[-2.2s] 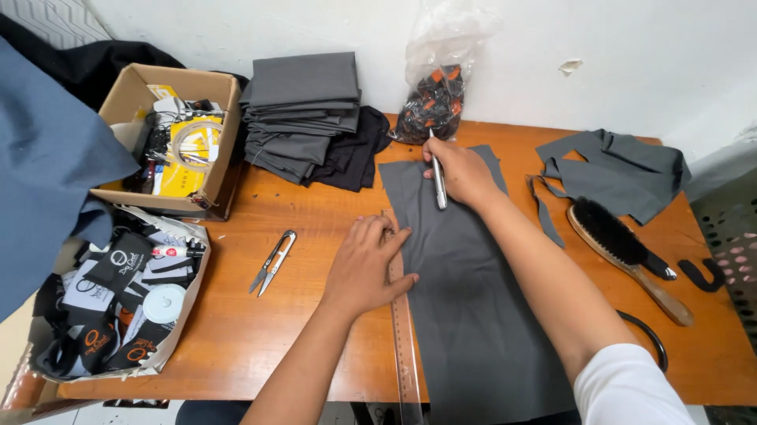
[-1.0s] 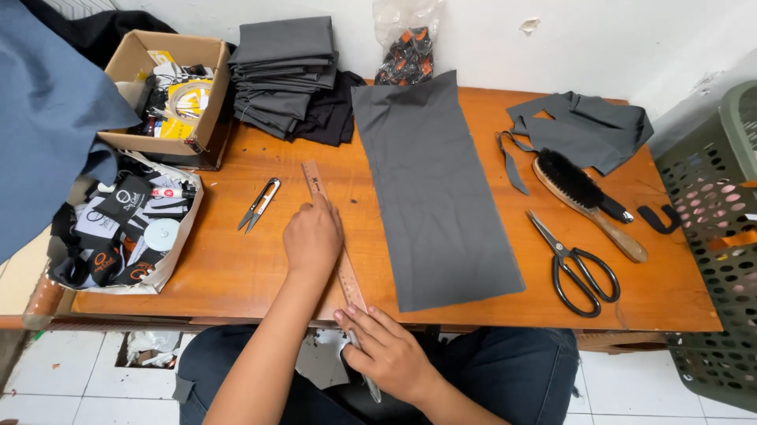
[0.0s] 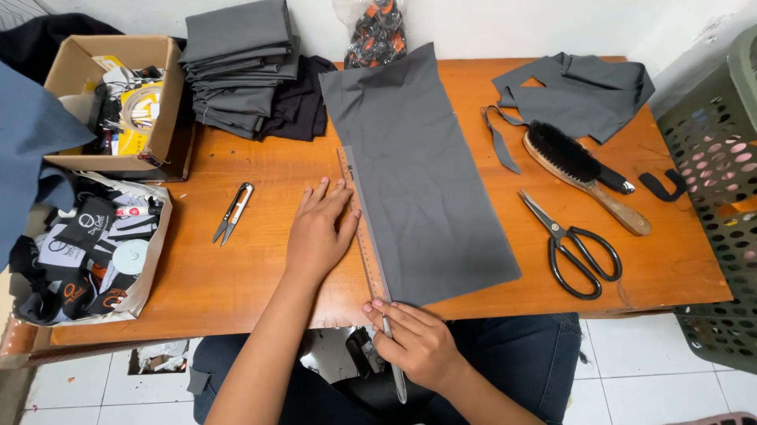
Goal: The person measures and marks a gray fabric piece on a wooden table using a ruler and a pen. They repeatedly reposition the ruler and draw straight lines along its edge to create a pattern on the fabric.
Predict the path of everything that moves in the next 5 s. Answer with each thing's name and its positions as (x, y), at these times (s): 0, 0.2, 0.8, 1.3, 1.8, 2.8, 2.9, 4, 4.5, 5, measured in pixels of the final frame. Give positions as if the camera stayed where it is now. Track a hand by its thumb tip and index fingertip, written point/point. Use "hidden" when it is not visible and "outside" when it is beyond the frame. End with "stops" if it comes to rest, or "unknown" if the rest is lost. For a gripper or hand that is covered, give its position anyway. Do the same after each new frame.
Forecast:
silver pen: (394, 358) (397, 362) (403, 363) (403, 364) (401, 363) (404, 361) (404, 362) (406, 362) (418, 375) (417, 369)
right hand: (373, 326)/(382, 335) (377, 334)/(381, 337) (385, 337)/(390, 342) (386, 337)/(392, 344) (384, 338)/(390, 345) (384, 334)/(387, 346) (384, 334)/(387, 346) (384, 334)/(389, 345) (384, 351)/(409, 359) (393, 337)/(404, 351)

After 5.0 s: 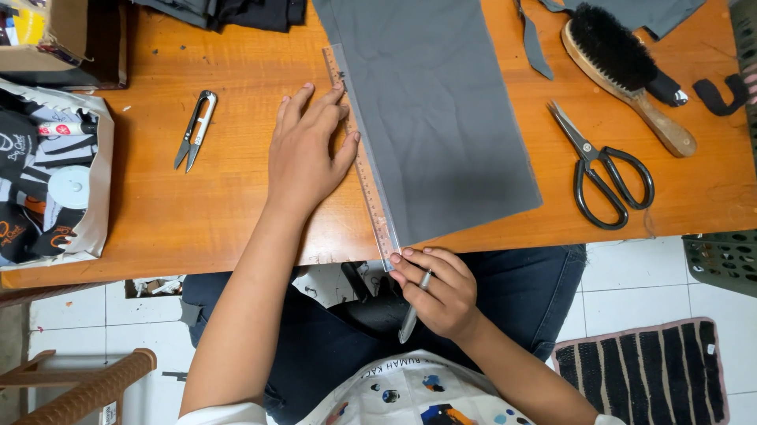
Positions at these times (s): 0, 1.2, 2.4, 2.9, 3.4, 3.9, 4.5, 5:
silver pen: (415, 306) (422, 304) (424, 302) (424, 305) (473, 271) (432, 298) (430, 293) (429, 287)
left hand: (355, 136)/(346, 116) (354, 137)/(346, 117) (372, 165)/(348, 109) stops
right hand: (389, 272)/(401, 287) (392, 267)/(407, 286) (395, 266)/(407, 286) (389, 273)/(407, 286) (440, 255)/(466, 247) (400, 275)/(417, 279) (403, 268)/(414, 275) (404, 263)/(413, 268)

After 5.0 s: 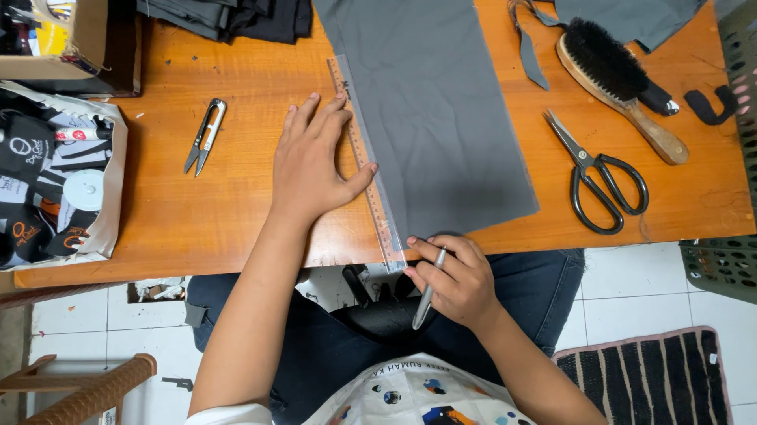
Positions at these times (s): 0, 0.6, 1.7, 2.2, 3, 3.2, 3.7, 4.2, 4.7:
silver pen: (429, 288) (424, 294) (425, 291) (423, 293) (400, 80) (399, 83) (395, 87) (423, 160) (434, 193)
left hand: (371, 171)/(350, 118) (372, 173)/(351, 119) (372, 174)/(355, 117) (371, 174)/(354, 118) (361, 154)/(350, 113) stops
right hand: (405, 265)/(414, 270) (403, 268)/(405, 276) (402, 266)/(409, 277) (402, 269)/(408, 277) (370, 84)/(366, 84) (371, 84)/(366, 87) (368, 91)/(363, 98) (393, 164)/(387, 165) (392, 196)/(394, 202)

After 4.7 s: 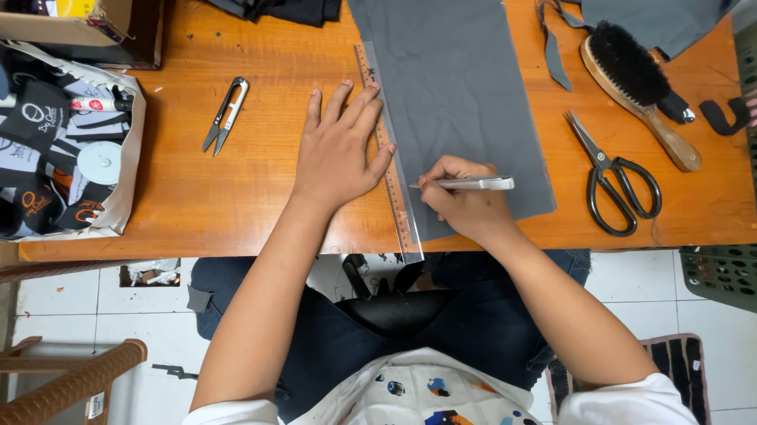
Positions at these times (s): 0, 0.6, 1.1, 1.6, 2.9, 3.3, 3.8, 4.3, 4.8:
gray fabric piece: (450, 94) (450, 94) (456, 103) (448, 87) (466, 172) (470, 160) (462, 120) (454, 110) (454, 130)
clear plastic ruler: (389, 150) (389, 149) (380, 155) (363, 156) (335, 153) (335, 150) (324, 154) (329, 155) (317, 142)
silver pen: (464, 184) (473, 238) (500, 222) (500, 232) (526, 336) (569, 316) (484, 127) (486, 120) (493, 164)
left hand: (390, 148)/(380, 107) (395, 148)/(379, 104) (383, 150)/(379, 111) (366, 147)/(382, 123) (350, 138)/(343, 99) (352, 128)/(343, 92) (337, 122)/(306, 92) (332, 128)/(326, 93) (322, 121)/(300, 100)
right hand: (422, 185)/(421, 191) (433, 231)/(437, 238) (458, 204)/(454, 204) (462, 219)/(473, 197) (510, 319)/(512, 305) (545, 291)/(556, 292) (463, 114)/(479, 106) (462, 109)/(473, 99) (468, 157)/(478, 144)

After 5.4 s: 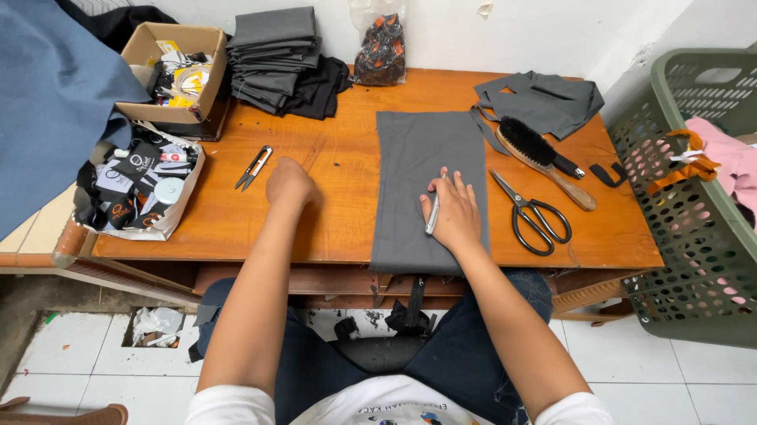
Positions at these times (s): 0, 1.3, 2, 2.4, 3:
gray fabric piece: (428, 195) (389, 225) (345, 209) (356, 191) (351, 197)
clear plastic ruler: (296, 185) (267, 308) (282, 231) (294, 160) (319, 167)
silver pen: (434, 210) (449, 219) (457, 231) (467, 241) (459, 248)
left hand: (311, 199)/(293, 178) (306, 295)/(286, 288) (333, 206)/(315, 205) (325, 159)/(334, 141) (361, 169)/(362, 150)
right hand: (423, 199)/(432, 193) (427, 215)/(439, 211) (440, 221)/(449, 215) (436, 246)/(453, 230) (432, 245)/(440, 241)

